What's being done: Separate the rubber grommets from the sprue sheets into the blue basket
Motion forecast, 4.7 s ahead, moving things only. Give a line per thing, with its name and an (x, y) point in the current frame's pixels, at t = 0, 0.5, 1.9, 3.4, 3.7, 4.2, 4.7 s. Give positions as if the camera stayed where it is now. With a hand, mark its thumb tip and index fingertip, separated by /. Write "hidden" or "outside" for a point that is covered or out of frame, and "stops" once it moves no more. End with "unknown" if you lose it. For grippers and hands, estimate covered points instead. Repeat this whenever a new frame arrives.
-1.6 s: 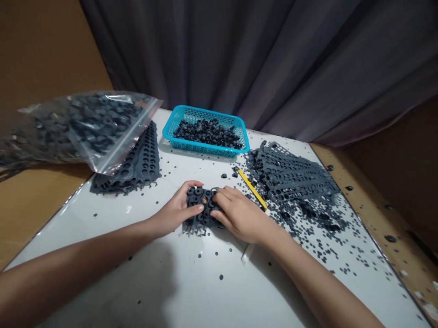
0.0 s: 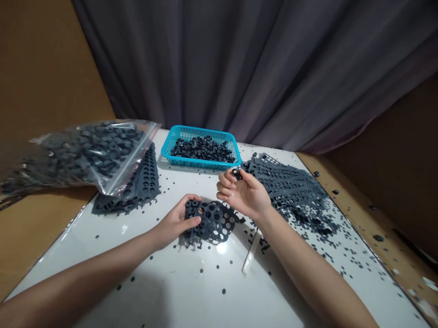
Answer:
dark gray perforated rubber sprue sheet: (209, 222) (209, 223) (200, 220) (205, 228) (204, 223) (202, 222) (207, 226)
small handful of black rubber grommets: (236, 173) (225, 174) hidden hidden hidden hidden hidden
left hand: (201, 216)/(200, 201) (201, 217)/(199, 201) (199, 219)/(191, 193) (198, 219)/(197, 211) (198, 211)/(197, 201) (199, 221)/(197, 207) (200, 224)/(200, 212)
right hand: (236, 168)/(238, 182) (227, 168)/(225, 178) (202, 220)/(210, 221) (219, 204)/(226, 217) (208, 224)/(215, 228) (200, 229)/(211, 233) (209, 217)/(213, 226)

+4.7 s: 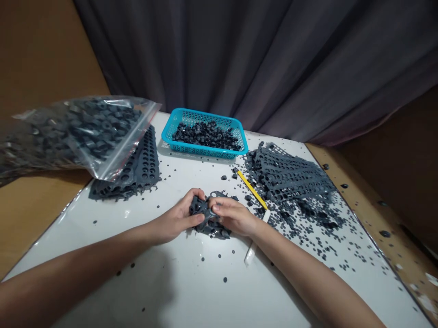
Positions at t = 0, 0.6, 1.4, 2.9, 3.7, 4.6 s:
small handful of black rubber grommets: hidden (230, 189) (226, 191) hidden (226, 192) (219, 193)
left hand: (203, 214)/(202, 201) (202, 219)/(206, 201) (202, 211)/(203, 197) (205, 203)/(203, 195) (198, 198)/(197, 190) (199, 200)/(199, 191)
right hand: (213, 208)/(216, 216) (231, 183)/(229, 196) (233, 176)/(216, 178) (214, 196)/(212, 197) (226, 182)/(223, 202) (220, 193)/(209, 195)

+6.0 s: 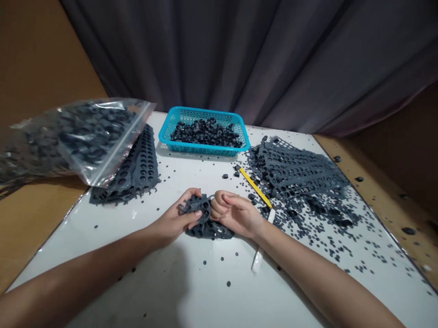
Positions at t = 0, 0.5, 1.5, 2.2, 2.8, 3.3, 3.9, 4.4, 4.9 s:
dark gray perforated rubber sprue sheet: (204, 219) (211, 219) (203, 221) (205, 224) (211, 226) (210, 223) (209, 224) (212, 222) (210, 231)
left hand: (204, 210)/(200, 197) (191, 205)/(196, 203) (207, 221)/(202, 185) (203, 212)/(210, 198) (203, 214)/(208, 201) (201, 217)/(206, 201) (206, 214)/(208, 199) (201, 216)/(208, 201) (202, 227)/(209, 202)
right hand: (223, 197)/(231, 209) (213, 130)/(212, 124) (195, 223)/(210, 220) (200, 236)/(208, 227) (209, 213)/(217, 218) (207, 217)/(215, 218) (203, 217)/(215, 225) (231, 190)/(240, 203) (206, 219)/(205, 216)

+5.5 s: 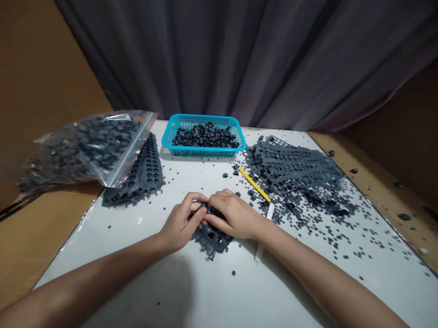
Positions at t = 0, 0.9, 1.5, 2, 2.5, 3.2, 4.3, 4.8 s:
dark gray perforated rubber sprue sheet: (211, 231) (212, 228) (214, 226) (220, 226) (216, 232) (211, 132) (212, 170) (188, 152)
left hand: (205, 209)/(205, 201) (204, 201)/(201, 198) (203, 202)/(202, 197) (211, 221)/(209, 192) (210, 223)/(213, 205) (214, 52)/(191, 39) (215, 92)/(208, 131) (183, 77)/(178, 114)
right hand: (205, 218)/(209, 217) (226, 189)/(235, 199) (224, 192)/(222, 192) (221, 204)/(219, 202) (209, 233)/(218, 224) (272, 53)/(260, 99) (231, 106)/(225, 129) (232, 105)/(229, 117)

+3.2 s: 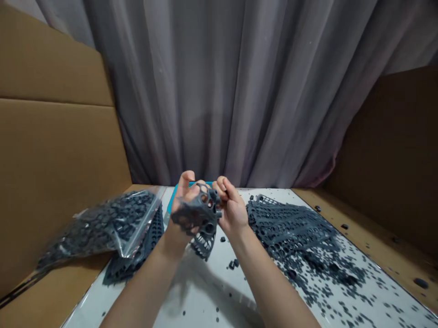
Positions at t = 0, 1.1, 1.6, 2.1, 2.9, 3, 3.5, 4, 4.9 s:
dark gray perforated rubber sprue sheet: (201, 215) (205, 236) (189, 222) (190, 223) (193, 225) (193, 225) (182, 211) (190, 222) (199, 229)
left hand: (199, 187)/(191, 178) (204, 188)/(202, 207) (188, 179)/(184, 196) unknown
right hand: (224, 178)/(226, 193) (213, 194)/(212, 205) (218, 185)/(218, 191) (200, 190)/(201, 193) (205, 193)/(205, 202) (207, 191)/(206, 199) (208, 198)/(209, 196) (193, 213)/(200, 208) (212, 195)/(215, 205)

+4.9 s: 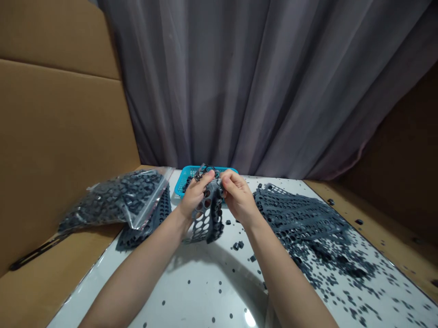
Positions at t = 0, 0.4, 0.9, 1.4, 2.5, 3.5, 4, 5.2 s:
dark gray perforated rubber sprue sheet: (208, 210) (196, 207) (206, 209) hidden (206, 206) (205, 200) (204, 217) (206, 213)
left hand: (217, 168)/(215, 182) (208, 165)/(205, 179) (219, 180)/(208, 192) unknown
right hand: (225, 176)/(225, 187) (226, 174)/(224, 182) (213, 189)/(217, 196) (249, 164)/(243, 176) (210, 188)/(216, 195) (209, 193)/(210, 193) (221, 178)/(221, 189) (222, 180)/(227, 191)

